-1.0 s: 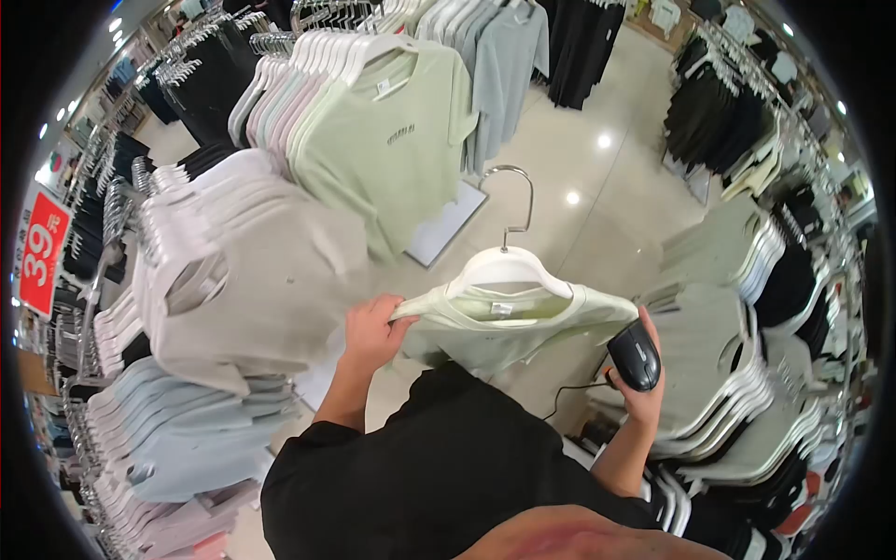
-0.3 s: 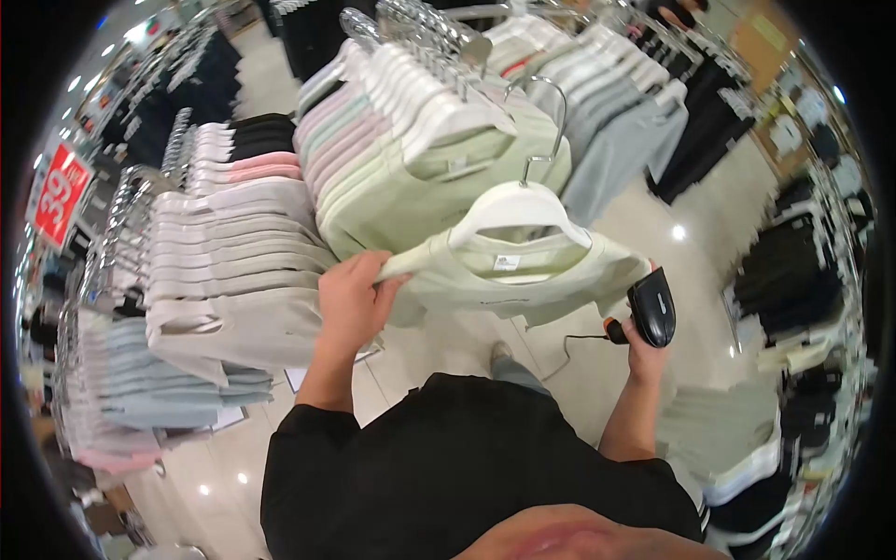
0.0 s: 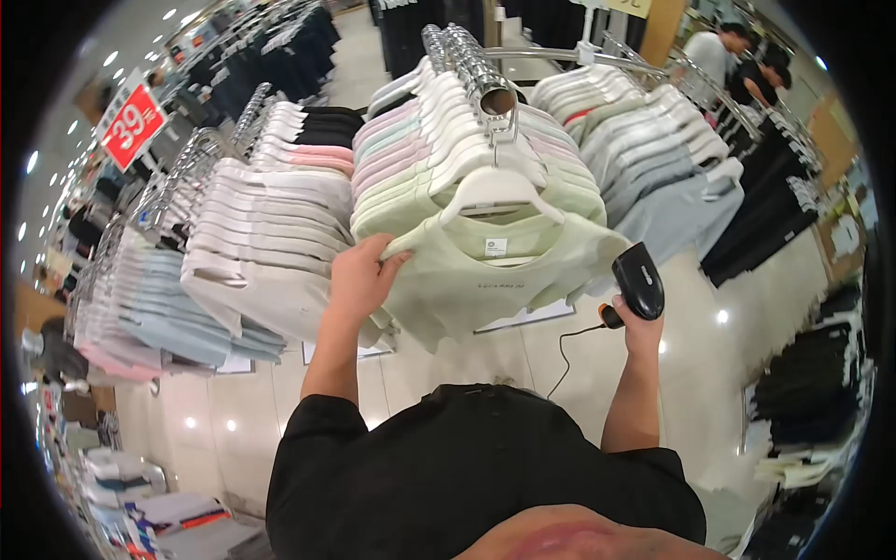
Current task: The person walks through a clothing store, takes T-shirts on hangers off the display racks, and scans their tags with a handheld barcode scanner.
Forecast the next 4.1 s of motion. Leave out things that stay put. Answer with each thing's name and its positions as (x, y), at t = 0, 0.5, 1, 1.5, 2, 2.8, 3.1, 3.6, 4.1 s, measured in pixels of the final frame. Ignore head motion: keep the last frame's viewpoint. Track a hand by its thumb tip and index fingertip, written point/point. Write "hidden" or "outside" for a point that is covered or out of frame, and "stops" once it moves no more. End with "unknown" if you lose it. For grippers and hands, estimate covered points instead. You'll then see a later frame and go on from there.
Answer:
light green T-shirt on white hanger: (498, 277) (486, 269) (485, 253) (485, 253) (485, 253) (485, 253) (485, 253) hidden hidden
gray-blue T-shirt on white hanger: (682, 214) (682, 214) (682, 214) (682, 214) (682, 214) (728, 238) (754, 296) (776, 352) (784, 393)
black handheld barcode scanner: (638, 281) (616, 267) (584, 326) (616, 357) (668, 338) (740, 337) (744, 337) (791, 357) (795, 396)
left hand: (408, 255)/(394, 244) (400, 275)/(377, 254) (476, 377)/(469, 370) (531, 372)/(531, 362) (666, 265)/(670, 237) (748, 227)/(743, 217) (772, 280)/(771, 271) (799, 303)/(801, 293) (816, 342)/(819, 334)
right hand: (613, 303)/(634, 265) (601, 290)/(610, 247) (578, 352)/(577, 333) (600, 385)/(609, 360) (659, 359)/(665, 340) (736, 351)/(737, 340) (741, 351)/(742, 341) (786, 350)/(795, 359) (793, 385)/(796, 402)

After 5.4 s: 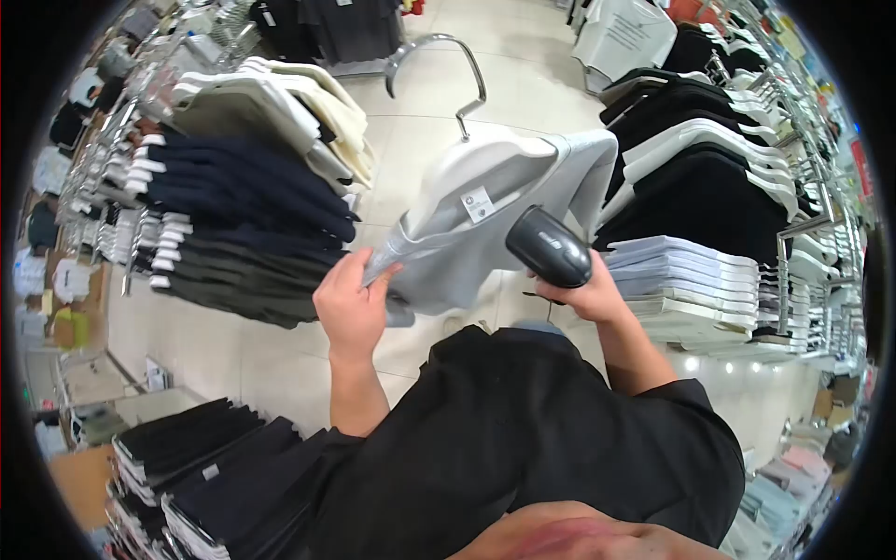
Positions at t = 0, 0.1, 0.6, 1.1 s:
gray-blue T-shirt on white hanger: (483, 235) (480, 218) (489, 119) (434, 31)
black handheld barcode scanner: (549, 248) (531, 235) (461, 186) hidden
left hand: (396, 263)/(371, 252) (391, 235)/(367, 223) (397, 103)/(380, 93) (374, 39)/(374, 40)
right hand: (536, 289)/(534, 265) (517, 276)/(519, 256) (470, 210)/(469, 194) (480, 53)/(477, 49)

